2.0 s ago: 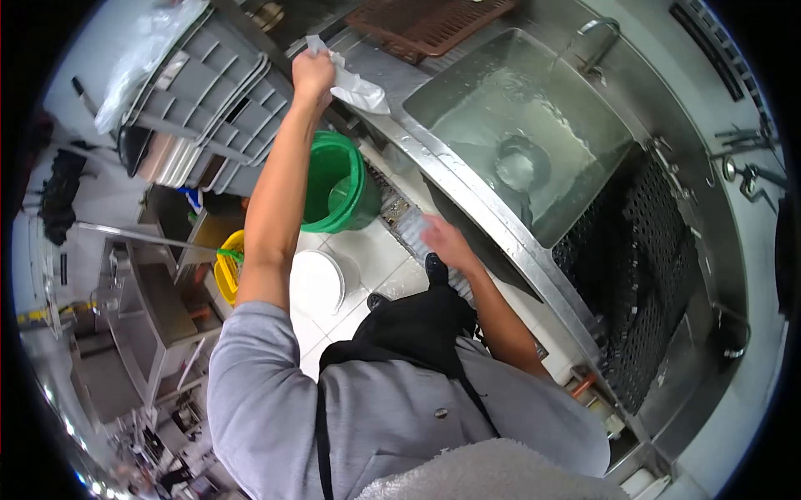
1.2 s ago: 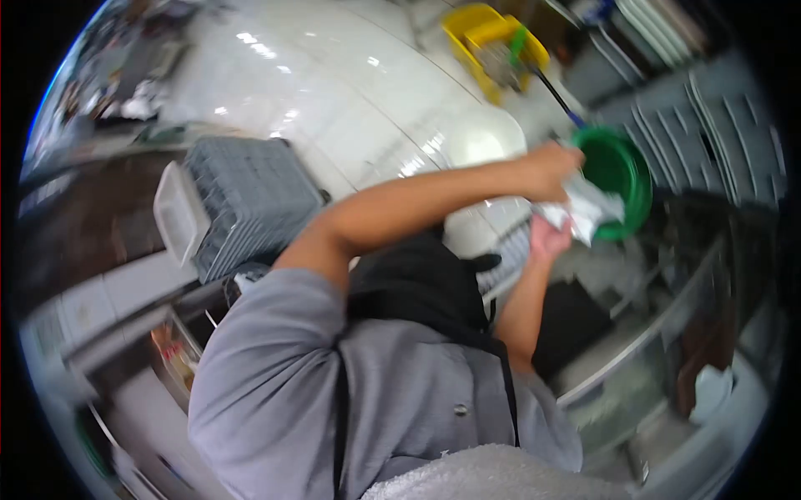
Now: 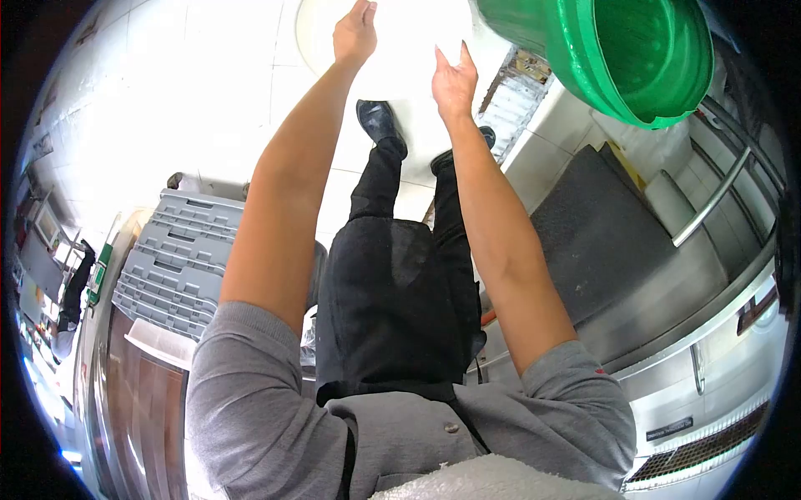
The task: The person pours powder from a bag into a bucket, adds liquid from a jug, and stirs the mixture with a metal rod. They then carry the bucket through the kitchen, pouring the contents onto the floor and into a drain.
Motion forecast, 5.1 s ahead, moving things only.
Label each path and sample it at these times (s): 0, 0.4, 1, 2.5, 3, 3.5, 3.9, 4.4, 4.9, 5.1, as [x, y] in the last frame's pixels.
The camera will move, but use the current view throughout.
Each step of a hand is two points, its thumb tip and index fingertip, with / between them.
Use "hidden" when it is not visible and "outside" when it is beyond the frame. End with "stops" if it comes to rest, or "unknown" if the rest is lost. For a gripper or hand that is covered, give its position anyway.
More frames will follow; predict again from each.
white plastic powder bag: [416, 44] [413, 43] [627, 192] [757, 301] stops
translucent plastic jug: hidden hidden hidden [359, 334] [408, 346] [448, 287] [443, 206] [455, 188] [442, 195] [440, 193]
left hand: [377, 3]/[374, 7] [388, 5]/[384, 10] [718, 244]/[698, 216] [493, 438]/[508, 428] [295, 353]/[283, 336] [203, 337]/[204, 330] [250, 359]/[253, 354] [246, 360]/[251, 357] [238, 356]/[243, 352] [236, 352]/[242, 348]
right hand: [437, 47]/[448, 35] [445, 54]/[459, 43] [546, 273]/[553, 259] [372, 344]/[371, 348] [412, 345]/[410, 342] [430, 254]/[435, 248] [443, 147]/[453, 132] [448, 132]/[456, 115] [448, 137]/[455, 120] [444, 138]/[452, 121]

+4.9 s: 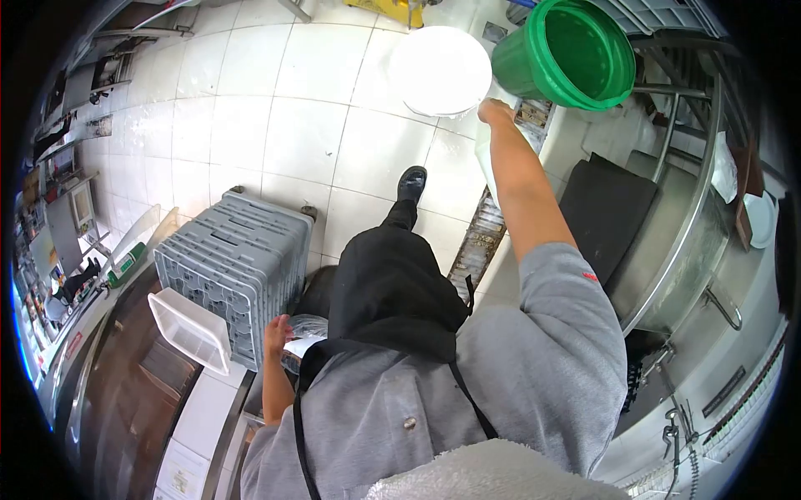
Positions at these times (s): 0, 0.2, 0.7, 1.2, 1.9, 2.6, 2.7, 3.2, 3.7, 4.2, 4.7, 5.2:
translucent plastic jug: [487, 152] [486, 151] [502, 161] [466, 332] [390, 381] hidden hidden hidden hidden hidden hidden hidden
metal saucepan with long handle: [650, 258] [650, 258] [650, 258] [650, 258] [650, 258] [650, 258] [650, 258] [652, 256] [697, 308] [690, 308] [701, 288] [717, 266]
left hand: [284, 313]/[289, 315] [283, 309]/[288, 311] [273, 266]/[276, 269] [379, 264]/[368, 255] [487, 295]/[478, 278] [667, 260]/[668, 250] [668, 249]/[666, 241] [700, 248]/[700, 243] [699, 255]/[700, 246] [697, 262]/[706, 255] [379, 231]/[370, 219] [390, 280]/[390, 280]
right hand: [488, 110]/[490, 107] [486, 111]/[488, 107] [516, 149]/[517, 152] [463, 343]/[459, 338] [412, 397]/[409, 397] [647, 308]/[647, 306] [636, 280]/[635, 280] [631, 276]/[631, 273] [671, 310]/[675, 317] [676, 310]/[675, 313] [687, 297]/[685, 303] [701, 324]/[697, 318]

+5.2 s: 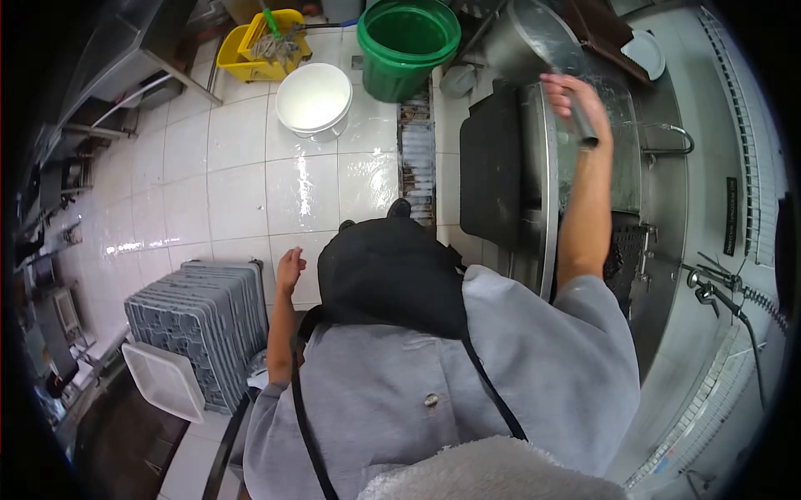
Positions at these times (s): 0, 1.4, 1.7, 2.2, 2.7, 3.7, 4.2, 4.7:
metal saucepan with long handle: [533, 40] [618, 99] [610, 157] [602, 113] [465, 29] [592, 24] [603, 159] [597, 126]
left hand: [297, 246]/[302, 254] [291, 282]/[300, 285] [299, 244]/[307, 249] [302, 259]/[306, 266] [275, 301]/[283, 302] [287, 286]/[290, 284] [284, 275]/[291, 280] [278, 258]/[285, 268]
right hand: [553, 74]/[547, 76] [596, 119]/[614, 121] [591, 163]/[599, 168] [595, 134]/[594, 136] [469, 56]/[467, 58] [567, 75]/[575, 72] [578, 164]/[577, 170] [592, 144]/[587, 147]

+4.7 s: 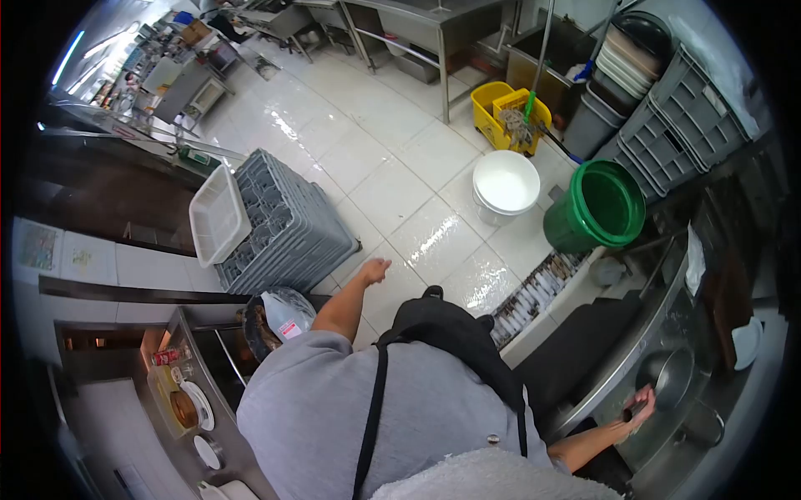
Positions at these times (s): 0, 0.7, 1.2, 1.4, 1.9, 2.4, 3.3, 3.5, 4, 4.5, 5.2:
metal saucepan with long handle: [667, 377] [636, 215] [660, 151] [718, 187] [649, 442] [654, 387] [654, 203] [666, 173] [724, 293] [652, 387] [699, 293]
left hand: [390, 258]/[386, 268] [350, 281]/[353, 289] [361, 299]/[364, 307] [380, 286]/[382, 293] [398, 276]/[396, 283] [397, 269]/[393, 280] [362, 293]/[363, 302] [368, 297]/[369, 305] [392, 271]/[390, 279] [397, 274]/[392, 284] [402, 263]/[400, 271]
right hand: [653, 387]/[648, 386] [626, 236]/[624, 239] [638, 197]/[656, 186] [689, 223]/[711, 214] [633, 422]/[633, 422] [641, 390]/[637, 392] [637, 225]/[637, 227] [643, 206]/[656, 201] [693, 322]/[711, 316] [630, 387]/[627, 392] [697, 332]/[690, 319]

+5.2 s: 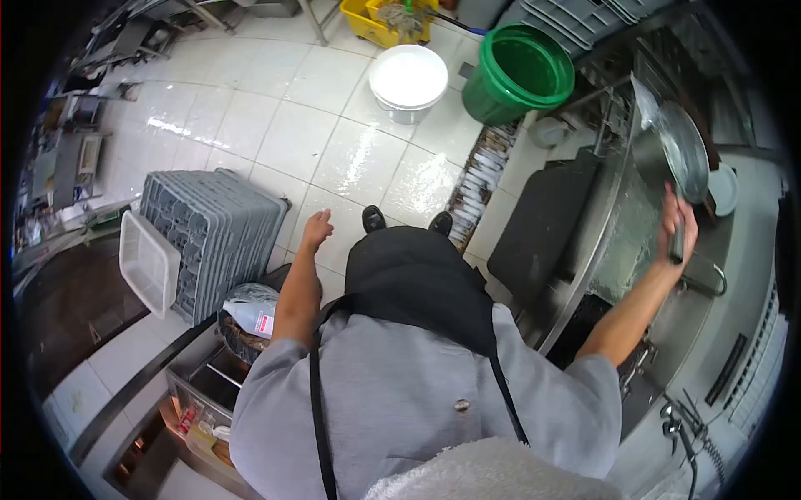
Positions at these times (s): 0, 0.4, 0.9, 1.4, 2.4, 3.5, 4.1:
metal saucepan with long handle: [672, 152] [567, 56] [653, 11] [667, 267] [673, 153] [693, 53] [634, 240]
left hand: [329, 209]/[331, 216] [302, 253]/[308, 258] [313, 237]/[319, 243] [331, 212]/[334, 220] [320, 213]/[322, 222] [316, 212]/[321, 218] [376, 115]/[380, 126]
right hand: [681, 196]/[667, 181] [566, 85]/[568, 88] [628, 56]/[650, 44] [640, 266]/[644, 269] [674, 194]/[665, 181] [663, 95]/[685, 80] [618, 264]/[626, 266]

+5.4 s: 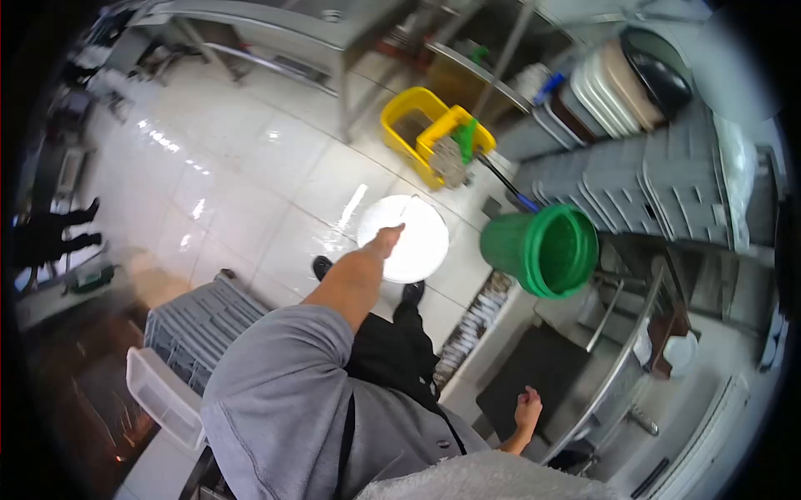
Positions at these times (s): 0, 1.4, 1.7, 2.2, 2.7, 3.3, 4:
white bucket with wire handle: [404, 237] [134, 206] [128, 187] [116, 128] [112, 107] [122, 129] [103, 136]
left hand: [406, 223]/[401, 233] [130, 219]/[132, 222] [122, 201]/[124, 207] [114, 137]/[116, 149] [81, 91]/[78, 103] [89, 106]/[88, 114] [86, 129]/[87, 135]
right hand: [524, 391]/[529, 382] [255, 96]/[267, 96] [194, 102]/[201, 101] [163, 114]/[169, 113] [156, 110]/[154, 115] [157, 130]/[156, 135] [124, 132]/[128, 138]

